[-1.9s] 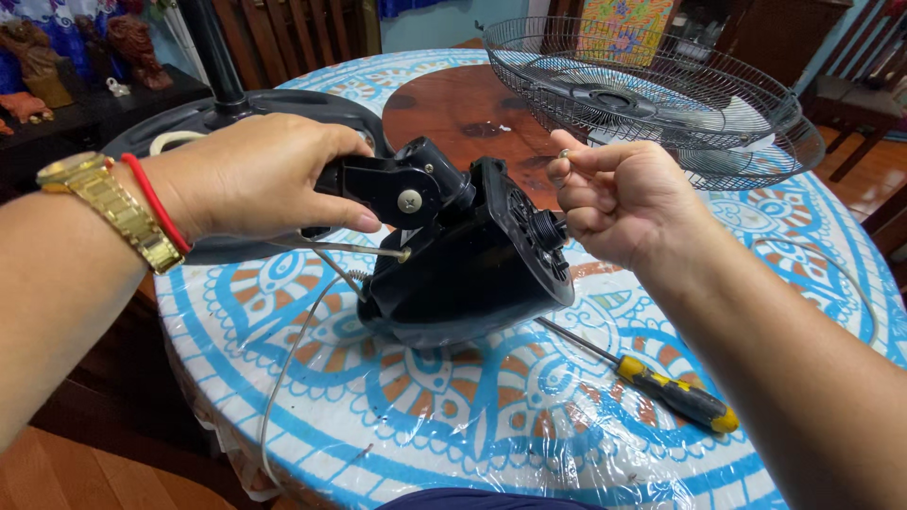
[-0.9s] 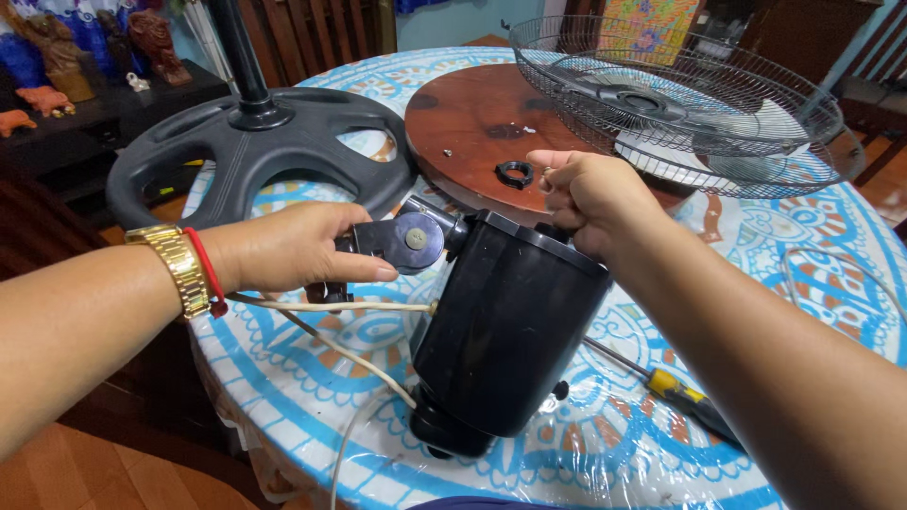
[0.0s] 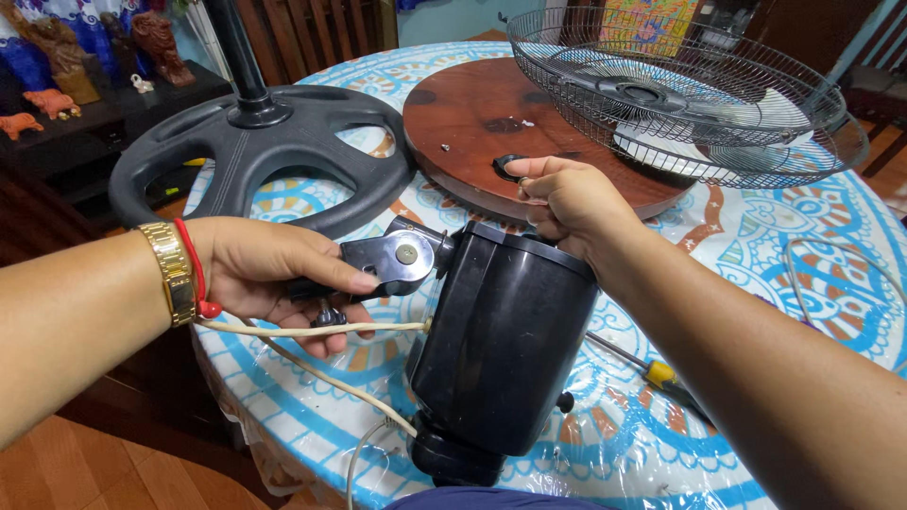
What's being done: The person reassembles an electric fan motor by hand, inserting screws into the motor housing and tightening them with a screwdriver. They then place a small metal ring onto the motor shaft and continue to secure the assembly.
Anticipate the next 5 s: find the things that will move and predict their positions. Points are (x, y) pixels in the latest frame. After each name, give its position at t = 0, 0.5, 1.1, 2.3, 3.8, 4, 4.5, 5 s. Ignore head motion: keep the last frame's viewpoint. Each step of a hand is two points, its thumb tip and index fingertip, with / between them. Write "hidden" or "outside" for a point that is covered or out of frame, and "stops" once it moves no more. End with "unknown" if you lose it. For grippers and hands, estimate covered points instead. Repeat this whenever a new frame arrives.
black fan motor housing with shaft and neck bracket: (496, 344) (498, 342) (499, 339) (495, 364) (502, 381) stops
small silver screw with washer: (523, 187) (529, 191) (543, 191) (518, 199) (520, 197) (520, 198) (524, 211) (518, 207)
left hand: (376, 275)/(366, 321) (346, 283)/(365, 288) (327, 250)/(352, 276) (380, 334)/(343, 254) (380, 368)/(349, 324) (383, 376)/(347, 276) (321, 390)/(357, 254) (340, 382)/(355, 237)
right hand: (525, 190)/(513, 169) (534, 191)/(521, 169) (546, 194)/(535, 170) (520, 198)/(508, 174) (531, 194)/(520, 173) (530, 195)/(520, 178) (536, 208)/(524, 186) (522, 204)/(510, 185)

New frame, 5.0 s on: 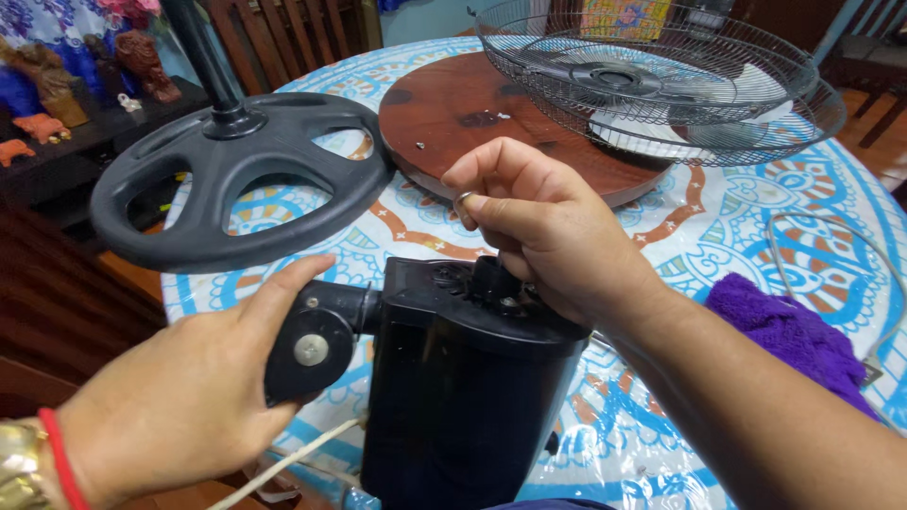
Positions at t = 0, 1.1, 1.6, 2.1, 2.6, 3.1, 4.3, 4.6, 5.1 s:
black fan motor housing with shaft and neck bracket: (465, 385) (478, 371) (494, 368) (471, 375) (457, 353) (426, 367) (430, 395) (412, 405) (404, 426)
small silver screw with washer: (463, 205) (527, 234) (523, 242) (521, 249) (514, 200) (462, 184) (480, 253) (432, 266) (433, 307)
left hand: (303, 398)/(309, 249) (391, 336)/(393, 142) (410, 355)/(440, 167) (388, 262)/(448, 215) (239, 286)/(373, 225) (353, 339)/(297, 301) (321, 441)/(320, 302) (265, 298)/(293, 306) (256, 340)/(262, 335)
right hand: (466, 202)/(452, 183) (534, 232)/(531, 214) (528, 237)/(525, 216) (525, 244)/(522, 221) (518, 200)/(517, 169) (465, 179)/(459, 146) (503, 260)/(482, 240) (447, 279)/(425, 253) (434, 327)/(424, 302)

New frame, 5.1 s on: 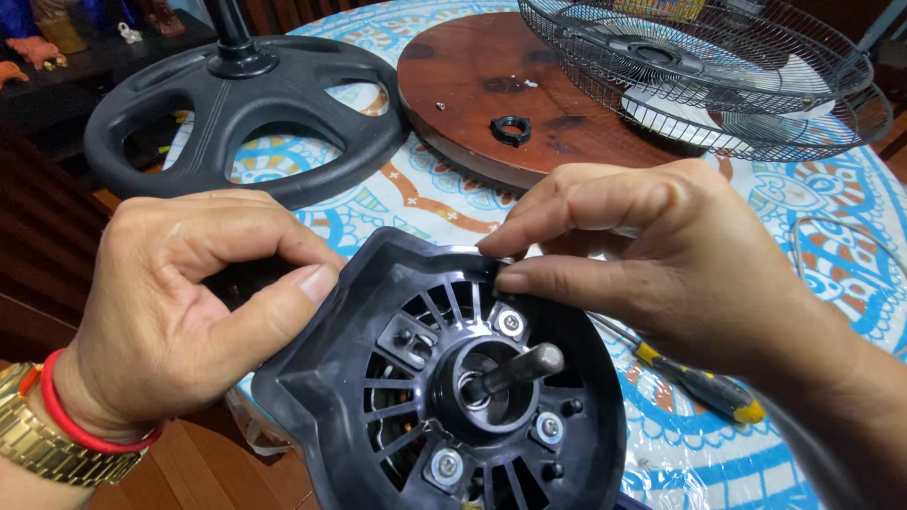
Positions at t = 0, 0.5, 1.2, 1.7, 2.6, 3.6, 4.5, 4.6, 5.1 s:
black fan motor housing with shaft and neck bracket: (453, 382) (454, 376) (423, 380) (468, 372) (489, 371) (498, 360) (494, 362) (485, 361) (465, 340)
small silver screw with washer: (503, 265) (502, 199) (483, 231) (460, 275) hidden (509, 289) (507, 322) (493, 327) (451, 289)
left hand: (315, 276)/(318, 274) (331, 249)/(331, 255) (314, 178)/(344, 190) (404, 205)/(362, 261) (443, 200)/(362, 268) (443, 188)/(370, 253) (407, 151)/(370, 248) (404, 154)/(368, 248) (386, 93)/(402, 190)
right hand: (503, 285)/(493, 259) (513, 215)/(503, 187) (495, 242)/(481, 226) (478, 310)/(464, 271) (500, 318)/(510, 296) (514, 256)/(525, 255) (536, 255)/(496, 239) (529, 256)/(488, 240) (518, 259)/(475, 222)

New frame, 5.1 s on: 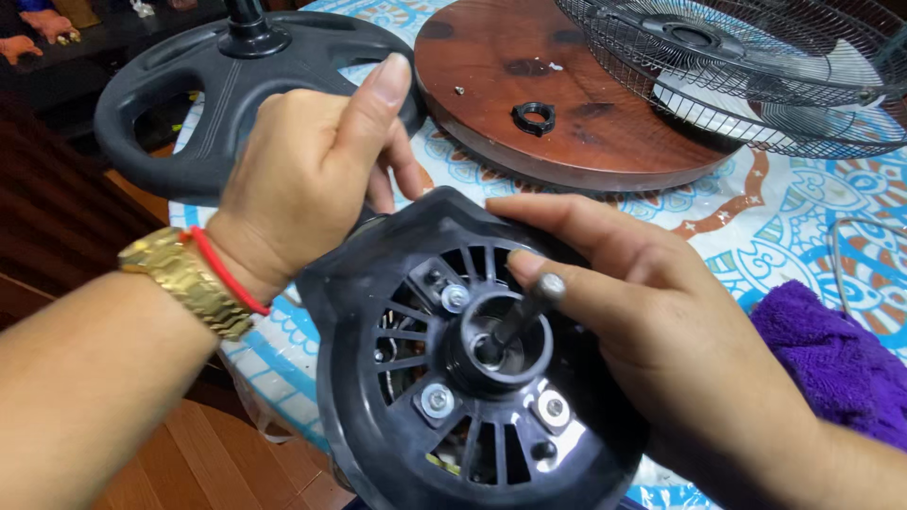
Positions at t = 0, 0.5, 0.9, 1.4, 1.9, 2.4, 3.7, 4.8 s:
black fan motor housing with shaft and neck bracket: (468, 354) (530, 341) (515, 353) (491, 368) (485, 397) (483, 403) (506, 398) (503, 387)
small silver screw with washer: (453, 297) (555, 286) (514, 295) (489, 298) (485, 339) (491, 360) (503, 345) (510, 336)
left hand: (386, 82)/(404, 186) (453, 274)/(431, 207) (447, 275)/(385, 169) (433, 128)/(486, 133) (446, 166)/(484, 160) (445, 169)/(489, 163) (477, 159)/(517, 158) (472, 161)/(510, 159)
right hand: (528, 270)/(482, 225) (607, 267)/(588, 234) (605, 234)/(541, 212) (624, 201)/(512, 207) (510, 332)/(515, 238) (500, 355)/(501, 266) (525, 367)/(503, 344) (535, 355)/(510, 331)

